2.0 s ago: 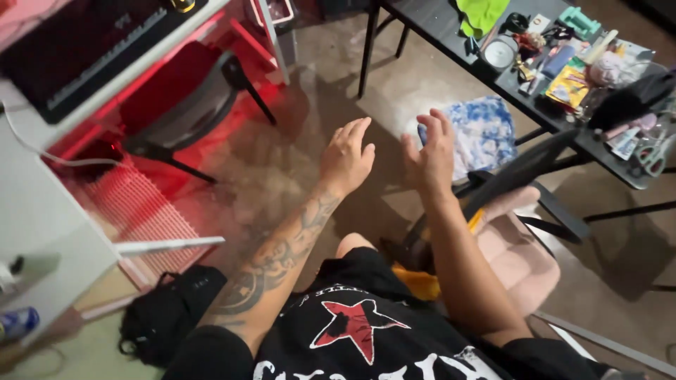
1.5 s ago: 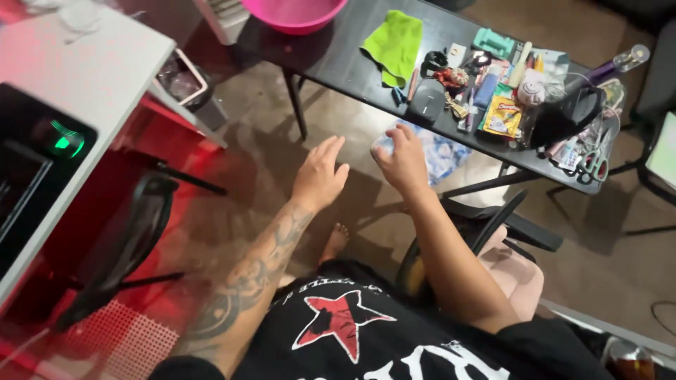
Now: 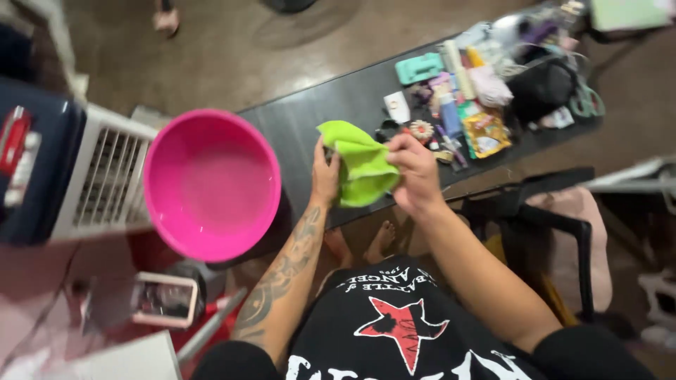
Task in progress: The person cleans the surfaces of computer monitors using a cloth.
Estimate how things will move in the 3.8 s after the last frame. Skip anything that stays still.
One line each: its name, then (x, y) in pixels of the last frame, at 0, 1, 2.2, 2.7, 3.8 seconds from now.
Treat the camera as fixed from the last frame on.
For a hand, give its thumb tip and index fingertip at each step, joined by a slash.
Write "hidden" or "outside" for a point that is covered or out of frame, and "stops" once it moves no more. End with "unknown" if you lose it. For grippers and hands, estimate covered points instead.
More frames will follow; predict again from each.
lime green cloth: (361, 165) outside outside outside outside
left hand: (339, 153)/(327, 140) outside outside outside outside
right hand: (388, 157)/(390, 150) outside outside outside outside

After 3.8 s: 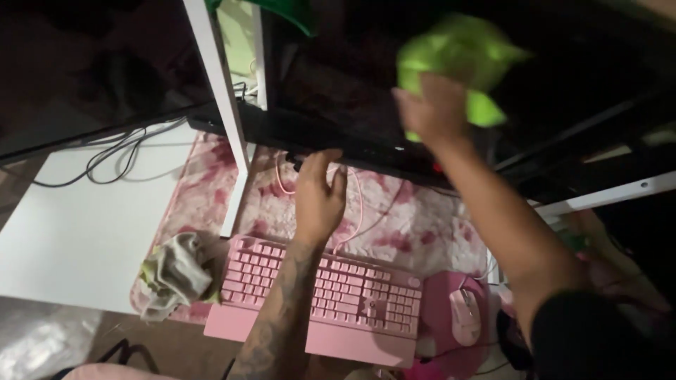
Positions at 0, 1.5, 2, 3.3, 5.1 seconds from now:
lime green cloth: (459, 63) (355, 105) (326, 43) (363, 132) (376, 25)
left hand: (343, 169)/(340, 154) (308, 197)/(304, 185) (312, 187)/(305, 167) (332, 211)/(330, 200) (289, 216)/(287, 202)
right hand: (401, 96)/(418, 77) (340, 135)/(335, 124) (291, 84)/(302, 72) (395, 121)/(404, 129) (303, 27)/outside

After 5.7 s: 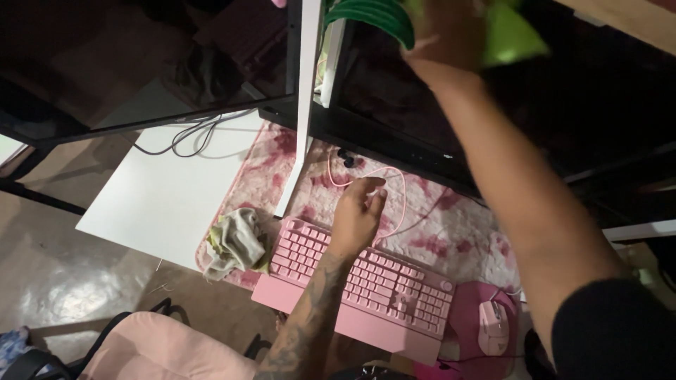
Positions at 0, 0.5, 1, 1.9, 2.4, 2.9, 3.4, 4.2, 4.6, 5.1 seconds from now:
lime green cloth: (487, 33) (475, 23) (385, 101) (478, 154) (359, 114) (411, 204) (441, 80) (519, 172) (575, 182) (525, 192)
left hand: (383, 189)/(383, 180) (375, 187)/(373, 178) (368, 188)/(366, 179) (402, 190)/(402, 182) (375, 183)/(377, 178) (402, 190)/(406, 166) (372, 192)/(375, 177) (417, 201)/(423, 192) (427, 220)/(435, 211) (454, 260)/(462, 246)

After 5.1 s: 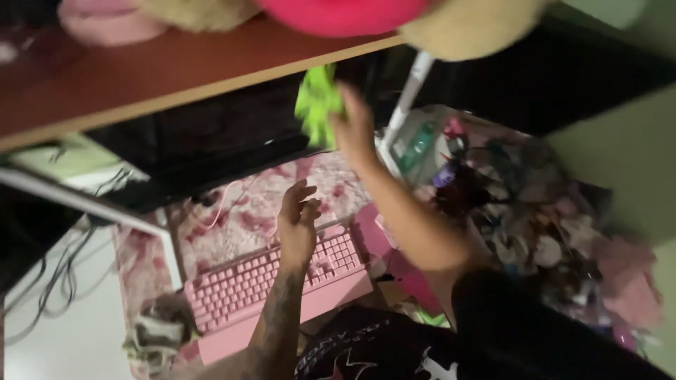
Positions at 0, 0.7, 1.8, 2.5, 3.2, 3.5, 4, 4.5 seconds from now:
lime green cloth: (319, 106) (602, 41) (594, 99) (432, 73) (623, 32) outside (636, 23) (581, 119)
left hand: (310, 202)/(310, 186) (398, 156)/(399, 132) (379, 142)/(385, 137) (378, 155)/(389, 143) (397, 147)/(406, 137) (387, 147)/(397, 140) (378, 162)/(384, 152) (341, 236)/(352, 227)
right hand: (334, 112)/(339, 87) (555, 49)/(583, 12) (565, 122)/(569, 100) (435, 105)/(420, 82) (577, 53)/(611, 13) (477, 12)/outside (627, 42)/(642, 3) (584, 141)/(619, 115)

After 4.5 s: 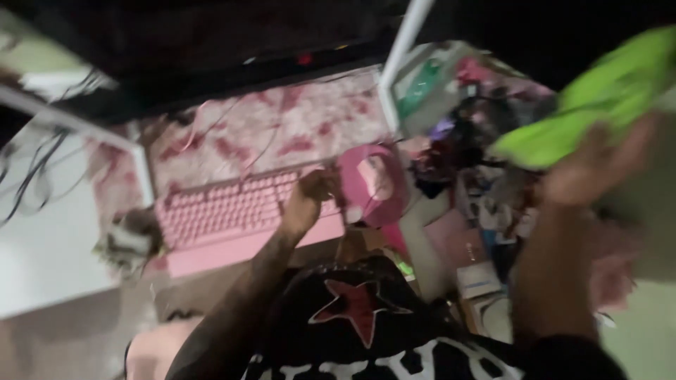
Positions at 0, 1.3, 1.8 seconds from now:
lime green cloth: (597, 100) (359, 213) (367, 210)
left hand: (323, 185)/(336, 178) (195, 243)/(195, 237) (201, 238)/(209, 239)
right hand: (593, 125)/(638, 102) (365, 198)/(359, 191) (373, 198)/(367, 192)

